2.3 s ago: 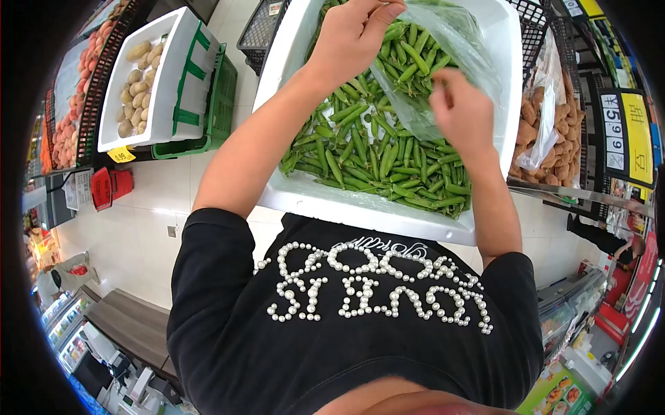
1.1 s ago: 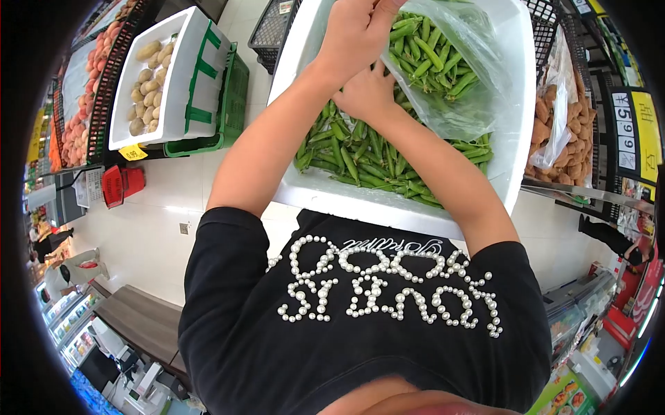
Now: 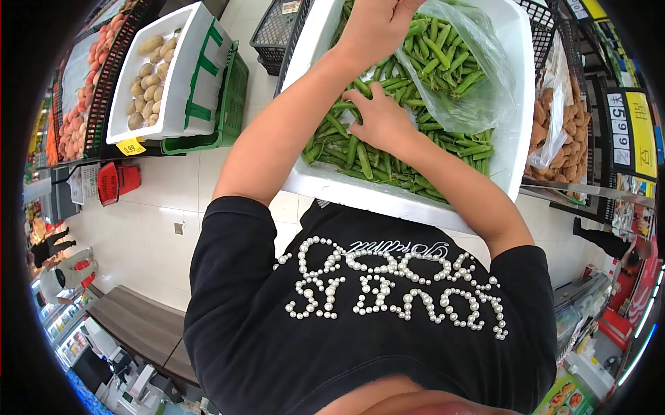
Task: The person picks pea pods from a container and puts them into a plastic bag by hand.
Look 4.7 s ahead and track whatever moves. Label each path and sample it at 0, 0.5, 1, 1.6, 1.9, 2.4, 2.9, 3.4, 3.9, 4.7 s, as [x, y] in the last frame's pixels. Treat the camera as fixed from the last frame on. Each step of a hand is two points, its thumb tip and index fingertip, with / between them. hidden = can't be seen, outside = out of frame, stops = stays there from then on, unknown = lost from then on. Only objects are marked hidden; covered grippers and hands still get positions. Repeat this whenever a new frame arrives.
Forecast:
clear plastic bag: [453, 62] [455, 58] [457, 33] [458, 43] [476, 49] [458, 44] [482, 42] [488, 7] [474, 7] [460, 28]
handful of green pea pods: [369, 109] [371, 107] [468, 88] hidden hidden hidden hidden hidden hidden hidden
left hand: outside outside outside [427, 3]/outside [430, 55]/[422, 24] [387, 61]/[365, 66] [430, 18]/[414, 44] unknown
right hand: [358, 127]/[348, 99] [370, 131]/[355, 104] [485, 83]/[447, 38] [465, 27]/[473, 7] [506, 101]/[524, 104] [483, 101]/[490, 103] [518, 81]/[519, 92] [598, 29]/[599, 36] [576, 28]/[575, 36] [577, 399]/[580, 386]

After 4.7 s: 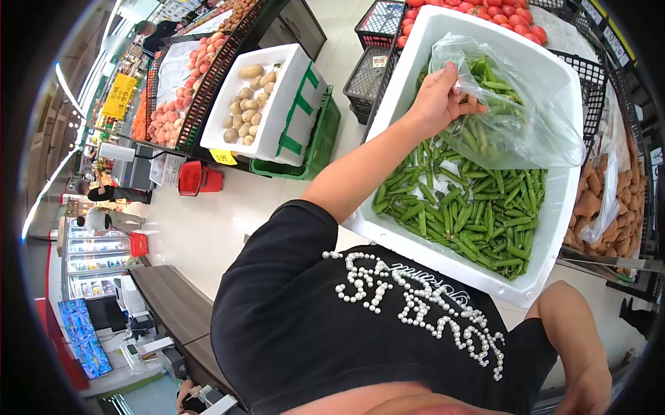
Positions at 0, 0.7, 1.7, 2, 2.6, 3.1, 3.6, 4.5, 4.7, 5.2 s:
clear plastic bag: [499, 109] [507, 109] [507, 114] [508, 115] [509, 114] [509, 115] [507, 116] [487, 109] [486, 125] [513, 135]
left hand: [446, 60]/[464, 85] [446, 59]/[458, 88] [446, 60]/[454, 91] [445, 62]/[453, 91] [446, 63]/[453, 92] [447, 63]/[455, 92] [448, 60]/[453, 90] [460, 71]/[457, 94] [463, 95]/[448, 115] [432, 58]/[390, 103]

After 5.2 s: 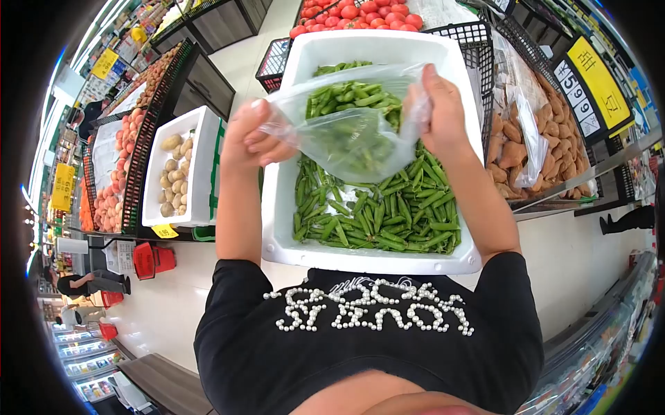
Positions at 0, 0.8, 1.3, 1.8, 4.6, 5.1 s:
clear plastic bag: [353, 122] [368, 149] [366, 145] [366, 138] [367, 59] [366, 127]
left hand: [256, 95]/[244, 142] [326, 125]/[318, 117] [332, 178]/[306, 183] [317, 172]/[318, 164] outside [365, 103]/[364, 89]
right hand: [430, 68]/[419, 98] [409, 137]/[408, 120] [413, 204]/[428, 182] [433, 166]/[428, 186] outside [402, 99]/[407, 84]

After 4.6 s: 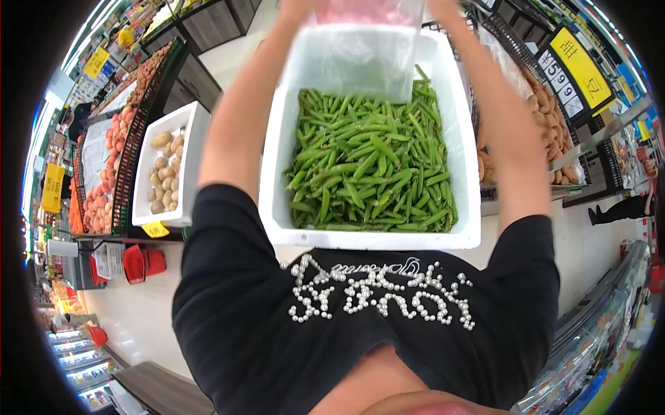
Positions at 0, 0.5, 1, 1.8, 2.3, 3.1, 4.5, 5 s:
clear plastic bag: [364, 47] [361, 112] [356, 91] [343, 82] [346, 83] [378, 76] [385, 68] [375, 57]
handful of green pea pods: hidden hidden hidden hidden hidden hidden [361, 151] [381, 108]
left hand: outside [362, 87]/[360, 74] [380, 119]/[389, 113] [364, 79]/[361, 83] [359, 93]/[365, 77] [354, 74]/[355, 63] [364, 87]/[372, 81] [358, 81]/[361, 70]
right hand: outside [396, 86]/[400, 73] [398, 85]/[399, 74] [375, 91]/[366, 78] [380, 83]/[381, 79] [378, 90]/[385, 61] [348, 172]/[334, 150] [378, 85]/[367, 78]

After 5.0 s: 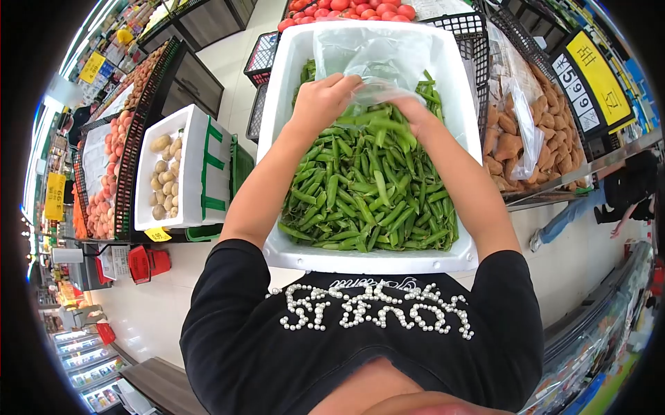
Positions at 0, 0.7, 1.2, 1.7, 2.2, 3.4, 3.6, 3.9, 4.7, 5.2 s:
clear plastic bag: [372, 64] [384, 70] [375, 83] [387, 90] [388, 85] [375, 102] [375, 101] [382, 100] [386, 87] [384, 80]
handful of green pea pods: hidden hidden hidden hidden hidden hidden [331, 167] [329, 162] [391, 138] [388, 94]
left hand: [353, 93]/[356, 81] [364, 108]/[373, 96] [342, 75]/[336, 64] [348, 89]/[347, 73] [352, 78]/[347, 70] [353, 170]/[342, 147] [345, 190]/[342, 150] [335, 184]/[341, 153] [408, 128]/[404, 121] [375, 78]/[377, 52]
right hand: [375, 95]/[364, 86] [378, 33]/[380, 31] [375, 139]/[384, 122] [362, 137]/[360, 120] [399, 82]/[406, 74] [409, 84]/[416, 90] [411, 78]/[417, 85] [419, 75]/[421, 84] [419, 78]/[415, 93] [441, 73]/[435, 96]

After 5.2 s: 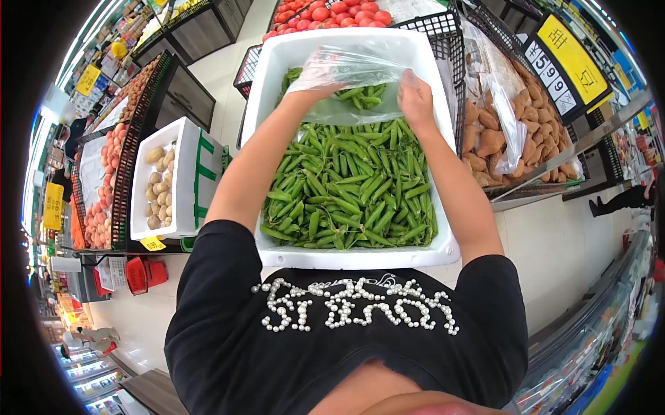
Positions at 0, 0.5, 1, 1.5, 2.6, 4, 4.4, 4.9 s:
clear plastic bag: [353, 83] [353, 92] [349, 89] [351, 93] [350, 93] [378, 78] [375, 63] [352, 92]
handful of green pea pods: hidden hidden hidden [353, 178] [361, 201] [374, 72] [357, 65] hidden
left hand: [347, 82]/[347, 58] [375, 184]/[377, 139] [363, 175]/[362, 138] [355, 198]/[367, 160] [351, 221]/[379, 194] [379, 53]/[379, 53] [339, 67]/[342, 48] [366, 181]/[363, 173]
right hand: [406, 70]/[402, 94] [396, 74]/[395, 95] [391, 80]/[391, 95] [389, 77]/[389, 96] [391, 74]/[391, 97] [413, 72]/[409, 97] [434, 65]/[426, 89] [409, 72]/[411, 98]

